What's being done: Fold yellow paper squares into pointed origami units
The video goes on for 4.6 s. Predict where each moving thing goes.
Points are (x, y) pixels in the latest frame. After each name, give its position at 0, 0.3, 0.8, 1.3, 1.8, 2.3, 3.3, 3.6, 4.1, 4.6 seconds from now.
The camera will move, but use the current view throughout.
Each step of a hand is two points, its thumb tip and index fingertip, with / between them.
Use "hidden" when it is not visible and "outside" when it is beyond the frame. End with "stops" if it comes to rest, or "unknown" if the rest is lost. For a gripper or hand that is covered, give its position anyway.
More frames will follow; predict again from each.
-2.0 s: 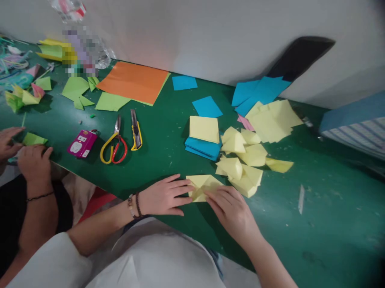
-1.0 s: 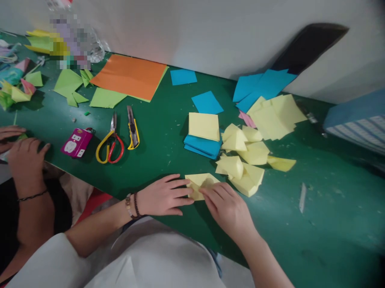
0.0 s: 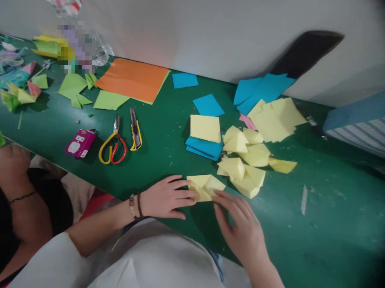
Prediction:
left hand: (188, 219)/(195, 202) (189, 220)/(195, 202) (187, 219)/(194, 203) (187, 219)/(195, 203) (188, 220)/(199, 193) (187, 216)/(185, 204) (189, 218)/(191, 203) (187, 218)/(191, 205) (189, 219)/(196, 205) (187, 219)/(194, 207)
right hand: (214, 206)/(209, 199) (204, 223)/(199, 213) (228, 214)/(226, 211) (210, 199)/(209, 204) (195, 204)/(193, 209) (228, 200)/(216, 192) (209, 196)/(201, 191) (207, 194)/(200, 186) (206, 191)/(201, 182) (206, 190)/(200, 182)

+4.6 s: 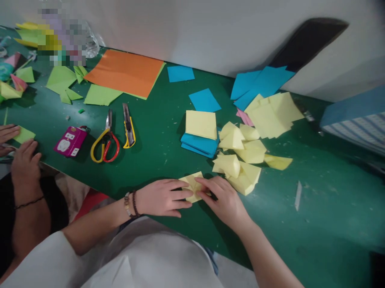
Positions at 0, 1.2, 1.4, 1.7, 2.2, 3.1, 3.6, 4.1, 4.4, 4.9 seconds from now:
folded yellow paper square: (193, 186) (196, 186) (197, 187) (196, 187) (197, 187) (196, 189) (195, 187) (191, 180) (192, 176) (200, 170)
left hand: (183, 216)/(190, 204) (185, 218)/(190, 205) (185, 218)/(191, 205) (185, 217)/(190, 206) (184, 217)/(190, 206) (183, 205)/(184, 197) (188, 190)/(185, 173) (184, 175)/(188, 167) (188, 174)/(190, 165) (201, 168)/(196, 164)
right hand: (202, 188)/(196, 180) (200, 222)/(195, 215) (198, 221)/(195, 211) (205, 217)/(205, 209) (220, 211)/(222, 207) (208, 188)/(210, 177) (209, 178)/(207, 169) (205, 181)/(207, 170) (204, 180)/(205, 167) (217, 176)/(219, 165)

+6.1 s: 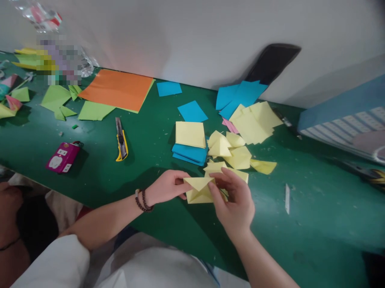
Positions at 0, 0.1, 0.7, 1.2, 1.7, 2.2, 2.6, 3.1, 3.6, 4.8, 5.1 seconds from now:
folded yellow paper square: (201, 190) (201, 192) (204, 195) (199, 196) (199, 183) (200, 178) (198, 183) (195, 185) (195, 187) (197, 192) (199, 194)
left hand: (197, 186)/(196, 188) (200, 186)/(198, 189) (200, 194)/(198, 191) (194, 199)/(200, 191) (190, 178)/(198, 174) (193, 170)/(197, 174) (192, 171)/(197, 179) (195, 175)/(199, 180) (197, 180)/(198, 177) (192, 178)/(200, 181) (192, 184)/(203, 182)
right hand: (211, 184)/(219, 169) (211, 184)/(218, 171) (214, 186)/(220, 174) (211, 187)/(216, 177) (208, 189)/(212, 168) (209, 186)/(212, 172) (209, 188)/(205, 179) (208, 189)/(195, 182) (211, 188)/(201, 187) (214, 192)/(202, 187) (211, 191)/(203, 183)

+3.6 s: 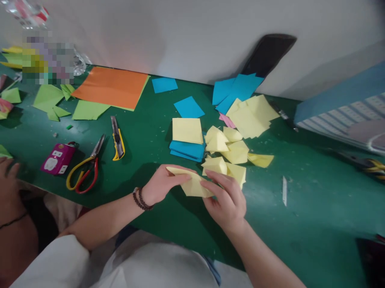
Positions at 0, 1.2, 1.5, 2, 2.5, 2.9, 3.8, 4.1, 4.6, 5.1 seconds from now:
folded yellow paper square: (193, 183) (195, 188) (198, 190) (201, 191) (200, 183) (200, 187) (196, 191) (195, 195) (191, 203) (187, 202)
left hand: (195, 176)/(196, 173) (190, 174)/(198, 177) (190, 180)/(201, 178) (192, 186)/(203, 179) (196, 187)/(202, 173) (197, 186)/(203, 179) (195, 185)/(197, 180) (192, 187)/(200, 184) (199, 198)/(200, 193) (199, 199)/(198, 193)
right hand: (209, 184)/(199, 183) (212, 188)/(200, 183) (209, 186)/(201, 179) (203, 183)/(201, 178) (208, 182)/(203, 178) (207, 180)/(203, 175) (224, 180)/(217, 169) (218, 180)/(207, 175) (199, 189)/(196, 188) (200, 193)/(198, 190)

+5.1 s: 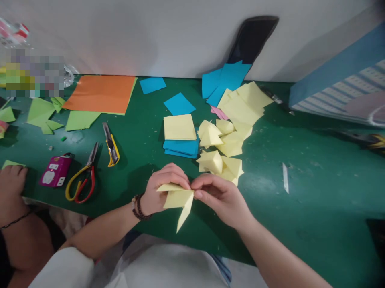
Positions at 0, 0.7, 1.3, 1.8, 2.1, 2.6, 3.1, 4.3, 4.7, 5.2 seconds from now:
folded yellow paper square: (180, 202) (184, 194) (192, 200) (191, 201) (185, 195) (189, 196) (190, 195) (189, 184) (186, 176) (189, 182)
left hand: (191, 198)/(191, 191) (189, 184)/(187, 183) (188, 189)/(174, 196) (186, 194)/(192, 195) (181, 184)/(193, 186) (188, 184)/(194, 187) (186, 185)/(196, 189) (179, 177)/(189, 174) (182, 170)/(184, 170) (185, 176)/(189, 178)
right hand: (193, 191)/(191, 188) (203, 192)/(196, 177) (197, 181)/(190, 179) (195, 188)/(190, 190) (193, 193)/(184, 189) (193, 185)/(190, 182) (194, 181)/(193, 183) (203, 175)/(197, 169) (193, 179)/(200, 164) (196, 179)/(197, 165)

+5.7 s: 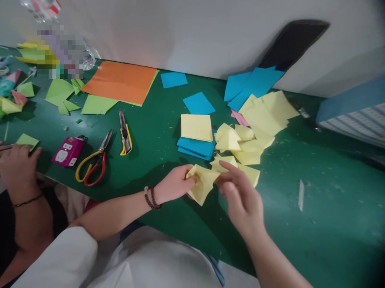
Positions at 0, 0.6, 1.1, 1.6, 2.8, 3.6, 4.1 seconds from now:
folded yellow paper square: (202, 182) (201, 189) (204, 195) (195, 175) (200, 182) (197, 188) (202, 181)
left hand: (196, 179)/(202, 178) (202, 186)/(203, 185) (201, 193)/(203, 191) (192, 173)/(199, 170) (198, 183)/(202, 182) (194, 185)/(201, 177) (199, 178)/(205, 176)
right hand: (220, 180)/(216, 165) (207, 181)/(205, 175) (208, 182)/(208, 183) (218, 181)/(208, 175) (207, 184)/(202, 173) (207, 185)/(205, 169) (210, 179)/(208, 176)

